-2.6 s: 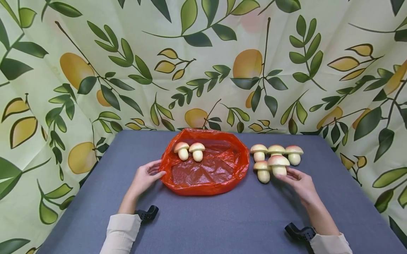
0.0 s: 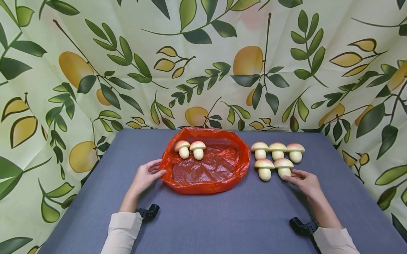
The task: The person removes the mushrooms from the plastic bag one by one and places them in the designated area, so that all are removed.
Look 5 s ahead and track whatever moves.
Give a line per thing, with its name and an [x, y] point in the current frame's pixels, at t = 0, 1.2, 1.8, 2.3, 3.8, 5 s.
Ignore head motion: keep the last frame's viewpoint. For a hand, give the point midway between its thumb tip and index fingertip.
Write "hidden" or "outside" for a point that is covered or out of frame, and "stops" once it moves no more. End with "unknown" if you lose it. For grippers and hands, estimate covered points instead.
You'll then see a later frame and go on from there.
right hand: [292, 175] [273, 170] [258, 171] [247, 172] [217, 170] [206, 161]

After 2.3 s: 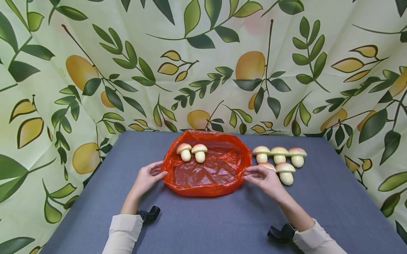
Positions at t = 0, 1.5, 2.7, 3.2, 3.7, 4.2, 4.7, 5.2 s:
right hand: [248, 176] [219, 173] [208, 164] [207, 161] [203, 159] stops

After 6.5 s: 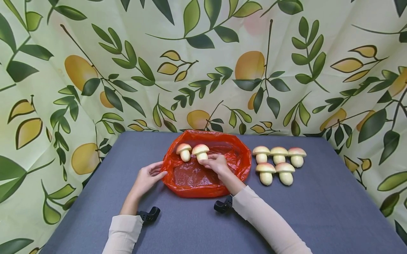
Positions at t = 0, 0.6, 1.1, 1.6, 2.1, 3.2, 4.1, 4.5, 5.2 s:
red-capped toy mushroom: [201, 153] [202, 157] [206, 161] [213, 162] [222, 164] [245, 166] [262, 166] [267, 166] [279, 162]
right hand: [204, 159] [206, 165] [210, 169] [218, 171] [227, 172] [251, 175] [269, 175] [274, 175] [287, 171]

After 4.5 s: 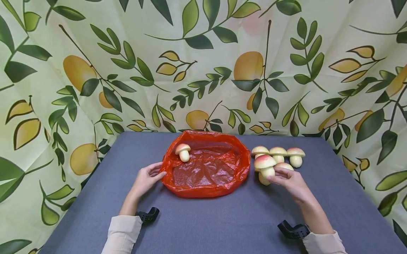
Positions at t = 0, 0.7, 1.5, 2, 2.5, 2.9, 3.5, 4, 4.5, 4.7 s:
red-capped toy mushroom: [266, 166] [278, 162] [291, 162] [297, 163] [301, 166] [304, 168] [305, 171] stops
right hand: [273, 175] [285, 171] [299, 172] [305, 174] [309, 176] [310, 178] [311, 181] stops

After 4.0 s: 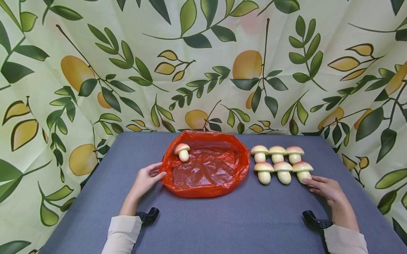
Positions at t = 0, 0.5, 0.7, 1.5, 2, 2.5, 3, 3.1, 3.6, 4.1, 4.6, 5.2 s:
right hand: [309, 180] [310, 180] [308, 180] [310, 169] [290, 167] [271, 171] [250, 177] [247, 178] [231, 181] [224, 178] [215, 173] [205, 169]

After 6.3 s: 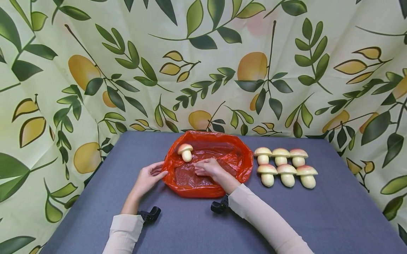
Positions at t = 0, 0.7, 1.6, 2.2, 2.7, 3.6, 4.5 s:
right hand: [196, 166] [192, 159] [188, 157] [188, 158] [189, 157] [190, 160] [186, 155]

